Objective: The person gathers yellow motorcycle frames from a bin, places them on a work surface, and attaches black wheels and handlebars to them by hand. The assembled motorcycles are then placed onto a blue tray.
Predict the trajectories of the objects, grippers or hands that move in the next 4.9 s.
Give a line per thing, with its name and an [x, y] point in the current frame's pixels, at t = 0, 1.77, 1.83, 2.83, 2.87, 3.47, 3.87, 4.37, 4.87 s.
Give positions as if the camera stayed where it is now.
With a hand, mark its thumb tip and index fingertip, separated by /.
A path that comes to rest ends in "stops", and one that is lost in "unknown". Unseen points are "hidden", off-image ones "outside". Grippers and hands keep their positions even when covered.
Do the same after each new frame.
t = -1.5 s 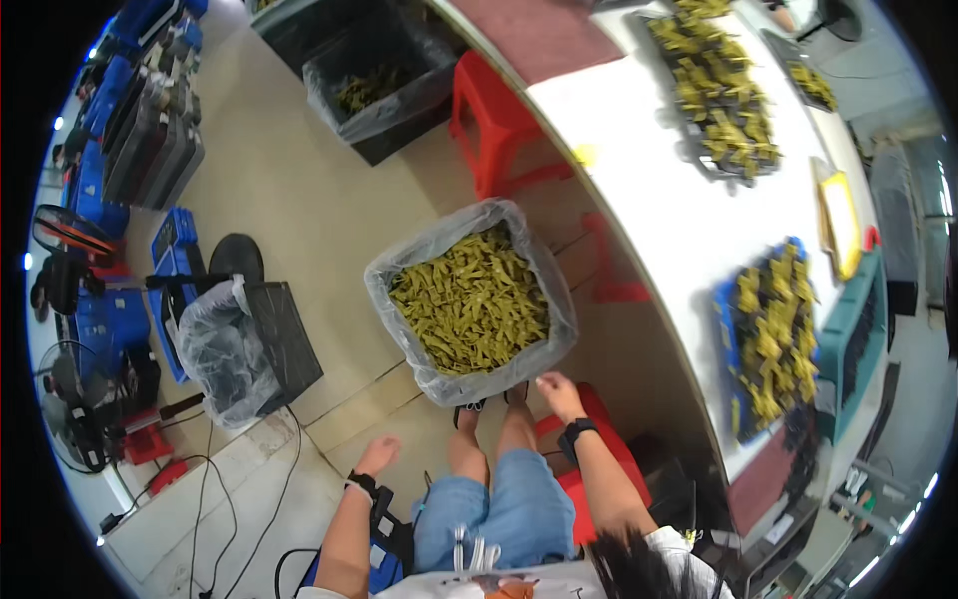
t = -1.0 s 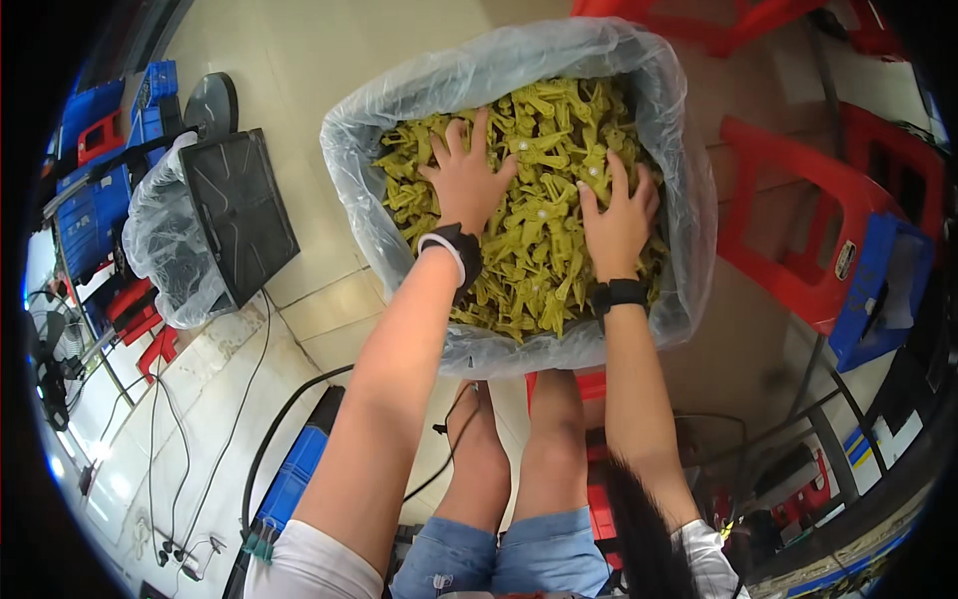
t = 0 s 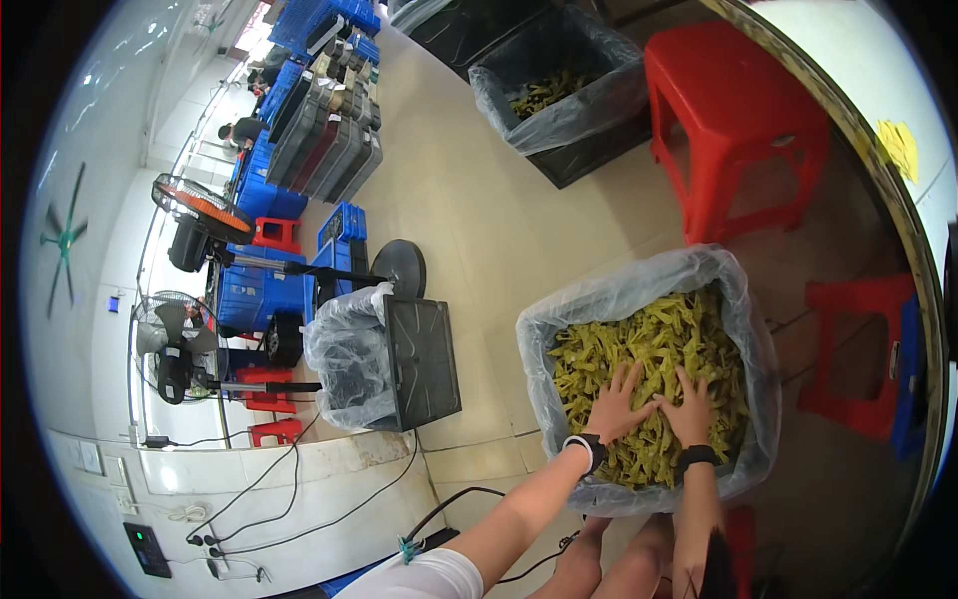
bunch of yellow motorcycle frames: hidden [646, 401] [650, 398] [649, 418] [645, 418] [647, 411] [609, 408] [555, 468] [534, 589]
left hand: [655, 403]/[637, 359] [641, 405]/[617, 373] [644, 406]/[620, 372] [635, 405]/[637, 390] [634, 404]/[636, 391] [645, 420]/[644, 395] [603, 424]/[608, 395] [480, 519]/[510, 433] outside/[485, 550]
right hand: [658, 399]/[682, 367] [657, 408]/[664, 382] [663, 403]/[670, 381] [663, 405]/[661, 387] [664, 405]/[662, 387] [676, 411]/[676, 383] [642, 428]/[648, 386] outside/[602, 499] unknown

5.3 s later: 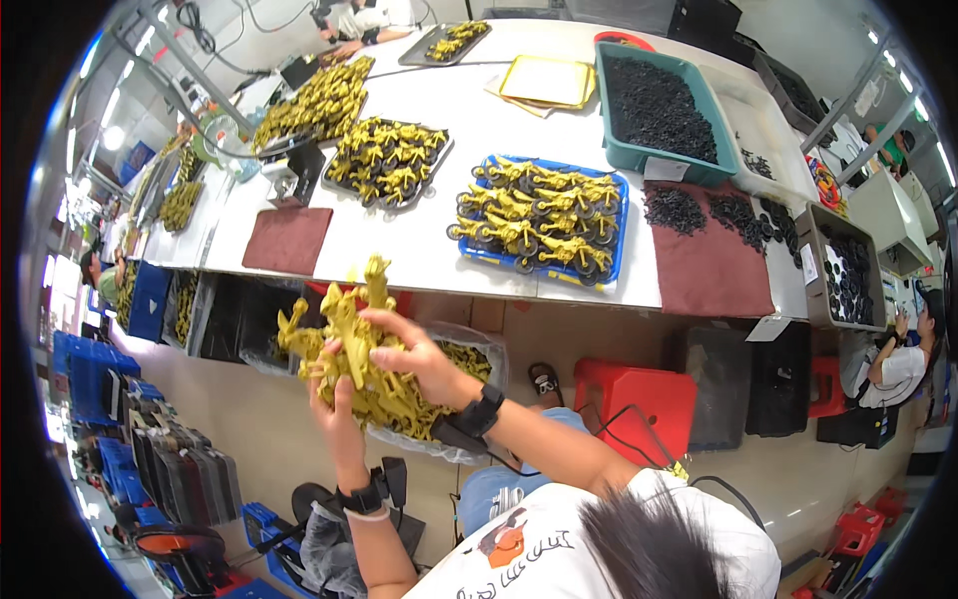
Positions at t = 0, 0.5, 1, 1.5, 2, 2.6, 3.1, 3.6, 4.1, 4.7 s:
bunch of yellow motorcycle frames: [359, 356] [634, 80] [668, 129] [663, 133] [663, 133] [663, 133] [663, 133] [663, 133] hidden hidden
single yellow motorcycle frame: hidden hidden [663, 179] [663, 179] [652, 192] [670, 143] hidden hidden hidden hidden
left hand: [339, 375]/[325, 345] [631, 67]/[627, 63] [666, 106]/[658, 111] [630, 115]/[631, 109] [510, 219]/[513, 218] [497, 273]/[502, 273] [444, 375]/[447, 372] [465, 450]/[465, 447] [426, 378]/[405, 384] [445, 386]/[430, 396]
right hand: [374, 355]/[359, 316] [670, 78]/[655, 62] [684, 104]/[687, 113] [691, 151]/[701, 139] [652, 227]/[664, 212] [682, 156]/[685, 155] [653, 155]/[652, 149] [493, 416]/[489, 410] [424, 367]/[413, 349] [441, 377]/[436, 366]

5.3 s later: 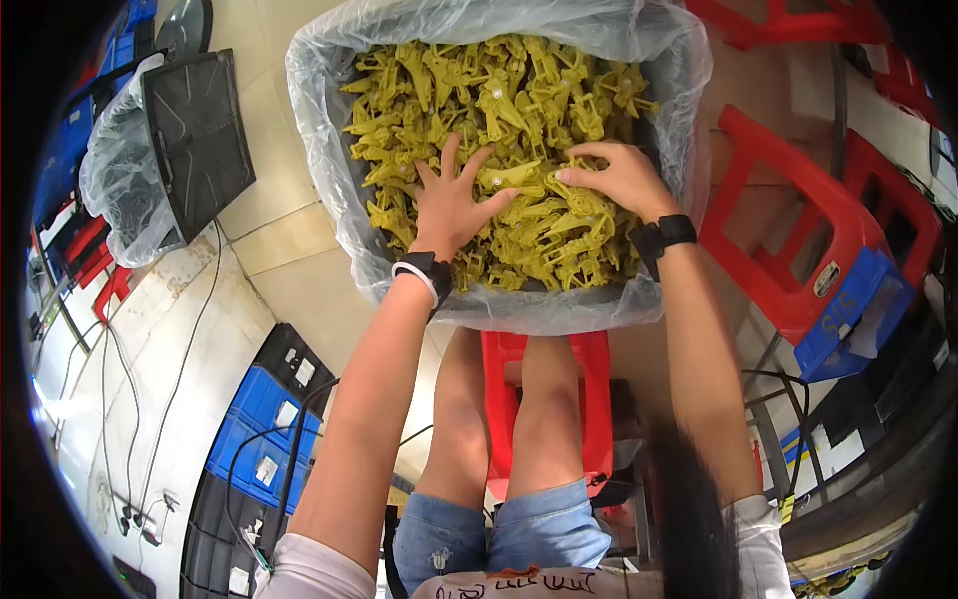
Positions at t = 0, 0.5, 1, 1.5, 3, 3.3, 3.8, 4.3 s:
bunch of yellow motorcycle frames: hidden [552, 233] [558, 217] [521, 178] [526, 206] [538, 201] [530, 188] [446, 232]
left hand: [511, 200]/[484, 160] [529, 241]/[501, 198] [525, 199]/[502, 157] [498, 167]/[487, 160] [507, 199]/[498, 179] [517, 193]/[502, 165] [502, 183]/[495, 140] [392, 242]/[392, 138]
right hand: [562, 182]/[580, 158] [585, 204]/[624, 159] [625, 196]/[642, 180] [519, 204]/[556, 164] [557, 189]/[560, 180] [583, 185]/[564, 174] [594, 178]/[570, 149] [571, 240]/[546, 166]

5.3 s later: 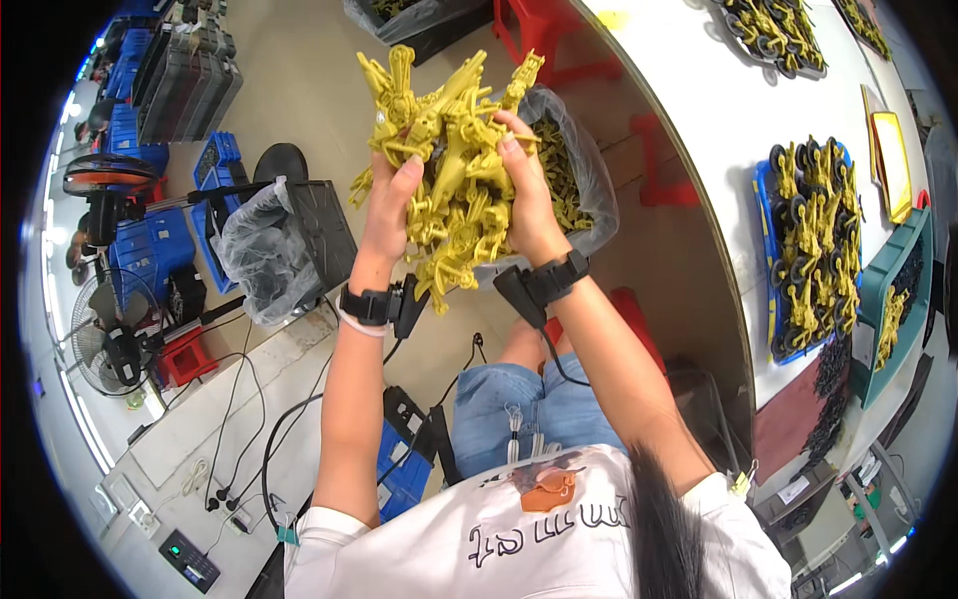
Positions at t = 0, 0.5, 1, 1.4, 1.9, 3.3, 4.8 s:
bunch of yellow motorcycle frames: [449, 172] [484, 150] [525, 111] [900, 239] [944, 345] [883, 328] [891, 326]
left hand: [411, 158]/[414, 124] [436, 135]/[434, 92] [464, 85]/[468, 41] [921, 237]/[898, 133] unknown
right hand: [503, 138]/[492, 114] [554, 127]/[537, 95] [642, 97]/[609, 51] [920, 289]/[909, 213] [939, 381]/[944, 357] [838, 333]/[848, 323] [878, 349]/[895, 351]

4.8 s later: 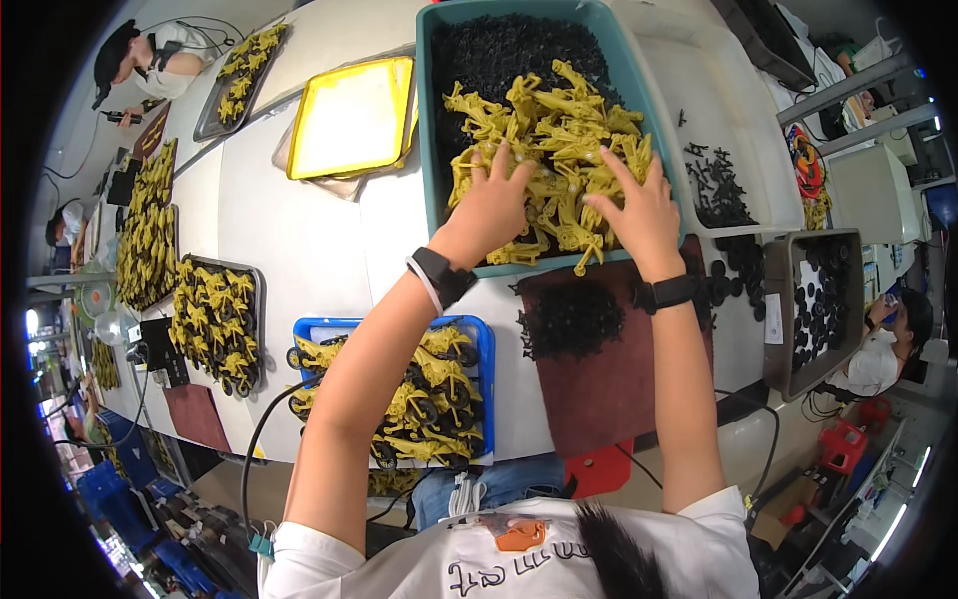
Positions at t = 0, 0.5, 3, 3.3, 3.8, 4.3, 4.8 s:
left hand: [518, 194]/[531, 160] [499, 160]/[523, 122] [376, 445]/[362, 450] [377, 442]/[364, 448] [403, 445]/[389, 446] [396, 460]/[388, 454] [394, 456]/[383, 456]
right hand: [590, 199]/[609, 148] [596, 214]/[608, 172] [377, 427]/[367, 413] [379, 427]/[370, 410] [405, 436]/[392, 425] [398, 431]/[391, 416] [398, 434]/[399, 418]

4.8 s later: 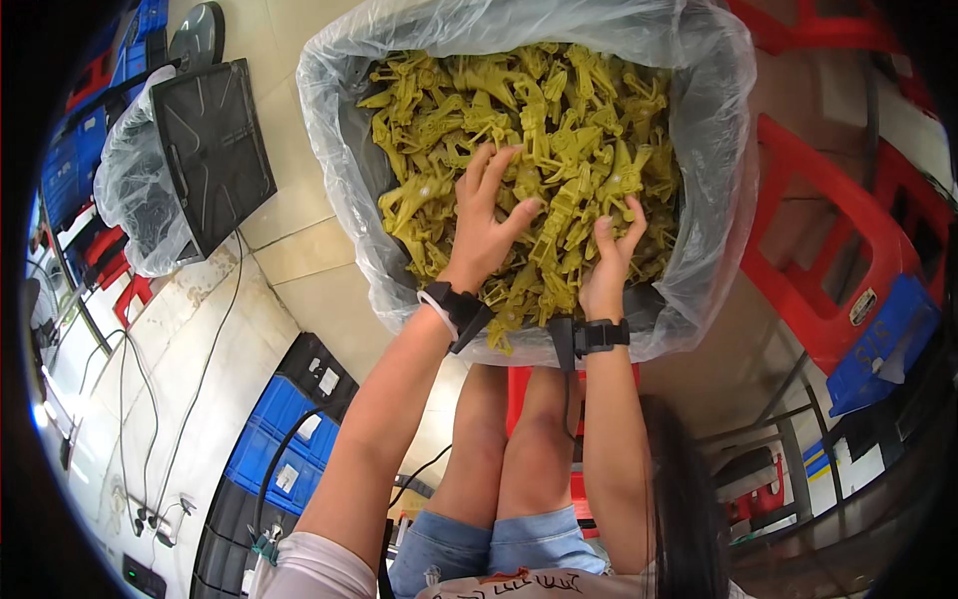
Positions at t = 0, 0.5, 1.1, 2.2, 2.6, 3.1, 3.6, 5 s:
bunch of yellow motorcycle frames: [557, 217] [573, 196] [580, 210] hidden hidden hidden [847, 548] hidden
left hand: [535, 205]/[511, 151] [573, 213]/[551, 134] [622, 256]/[612, 169] unknown
right hand: [601, 213]/[625, 195] [620, 195]/[636, 176] [637, 226]/[651, 190] unknown

